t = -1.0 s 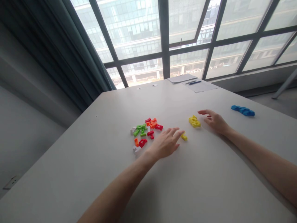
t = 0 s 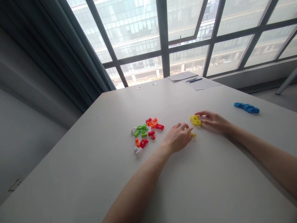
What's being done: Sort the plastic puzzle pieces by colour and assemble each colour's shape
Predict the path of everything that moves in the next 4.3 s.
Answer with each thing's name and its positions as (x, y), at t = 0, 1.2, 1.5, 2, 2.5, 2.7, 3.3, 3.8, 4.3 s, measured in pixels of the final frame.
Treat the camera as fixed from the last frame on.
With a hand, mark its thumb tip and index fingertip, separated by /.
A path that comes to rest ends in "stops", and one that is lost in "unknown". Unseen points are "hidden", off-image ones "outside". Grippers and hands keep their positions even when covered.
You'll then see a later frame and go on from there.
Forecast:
yellow puzzle piece assembly: (196, 120) (190, 128) stops
left hand: (193, 136)/(194, 129) (193, 138)/(188, 128) (194, 137)/(186, 124) (194, 137)/(187, 125) (193, 136)/(187, 124) (193, 135)/(186, 124) (194, 135)/(184, 126) (194, 137)/(184, 129) (192, 137)/(186, 130)
right hand: (200, 121)/(196, 115) (193, 128)/(188, 123) (193, 123)/(191, 120) (193, 124)/(190, 121) (193, 124)/(190, 121) (194, 124)/(189, 120) (195, 128)/(190, 123) stops

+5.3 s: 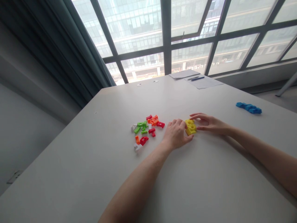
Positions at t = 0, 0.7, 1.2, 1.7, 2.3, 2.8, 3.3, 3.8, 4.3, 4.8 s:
left hand: (193, 136)/(186, 129) (192, 135)/(186, 130) (192, 136)/(186, 128) (192, 135)/(187, 128) (192, 136)/(187, 128) (192, 131)/(186, 127) (184, 137)/(183, 132) (171, 150)/(174, 144) (171, 152)/(175, 145) (185, 144)/(184, 134)
right hand: (197, 128)/(190, 121) (197, 133)/(189, 122) (196, 125)/(191, 119) (196, 127)/(190, 120) (195, 127)/(190, 122) (198, 118)/(193, 116) (201, 114)/(198, 113) (199, 119)/(194, 116) (194, 123)/(190, 121) (194, 121)/(193, 120)

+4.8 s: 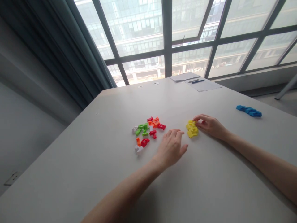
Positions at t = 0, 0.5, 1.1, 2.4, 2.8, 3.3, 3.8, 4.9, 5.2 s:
yellow puzzle piece: hidden (189, 134) (184, 128) (185, 127) (184, 130) (184, 130) (184, 127) stops
yellow puzzle piece: (191, 123) (193, 121) (191, 125) (191, 125) (189, 130) (190, 128) stops
left hand: (186, 146)/(185, 136) (192, 139)/(187, 134) (185, 132)/(182, 127) (186, 132)/(183, 127) (183, 131)/(182, 129) (185, 134)/(184, 127) (184, 131)/(184, 125) stops
right hand: (195, 124)/(194, 123) (196, 123)/(195, 120) (195, 128)/(192, 121) (195, 129)/(191, 122) (192, 134)/(187, 127) (192, 131)/(189, 125) (193, 130)/(190, 123) (192, 131)/(189, 124) (192, 131)/(189, 121)

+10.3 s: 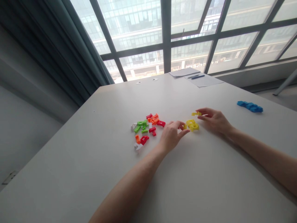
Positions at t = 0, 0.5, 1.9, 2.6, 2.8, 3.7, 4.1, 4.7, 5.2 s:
yellow puzzle piece: (185, 127) (190, 134) (191, 133) hidden hidden hidden hidden hidden hidden
left hand: (190, 131)/(186, 127) (195, 139)/(186, 133) (190, 137)/(187, 135) (190, 137)/(191, 134) (191, 138)/(194, 136) (191, 139)/(196, 136) (190, 138)/(196, 135) (169, 141)/(175, 138) (163, 146)/(171, 141)
right hand: (197, 116)/(196, 111) (196, 117)/(192, 115) (195, 126)/(191, 121) (197, 125)/(192, 120) (197, 125)/(192, 120) (197, 125)/(191, 120) (197, 122)/(192, 116) (199, 117)/(195, 116) (195, 126)/(190, 119)

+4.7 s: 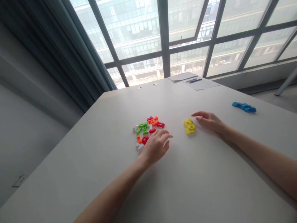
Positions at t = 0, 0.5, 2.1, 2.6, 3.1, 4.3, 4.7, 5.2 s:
yellow puzzle piece assembly: (189, 126) (190, 127) (222, 118) (232, 111) hidden (229, 111) stops
red puzzle piece: (152, 131) (152, 131) (152, 131) (152, 131) (152, 131) (158, 137) (154, 132) (153, 130)
left hand: (167, 141)/(173, 137) (163, 145)/(170, 141) (163, 146)/(170, 141) (163, 146)/(170, 141) (164, 146)/(170, 141) (157, 139)/(159, 133) (154, 137)/(159, 133) (154, 138)/(157, 131)
right hand: (195, 118)/(192, 117) (192, 126)/(187, 121) (224, 122)/(216, 112) (235, 115)/(226, 106) unknown

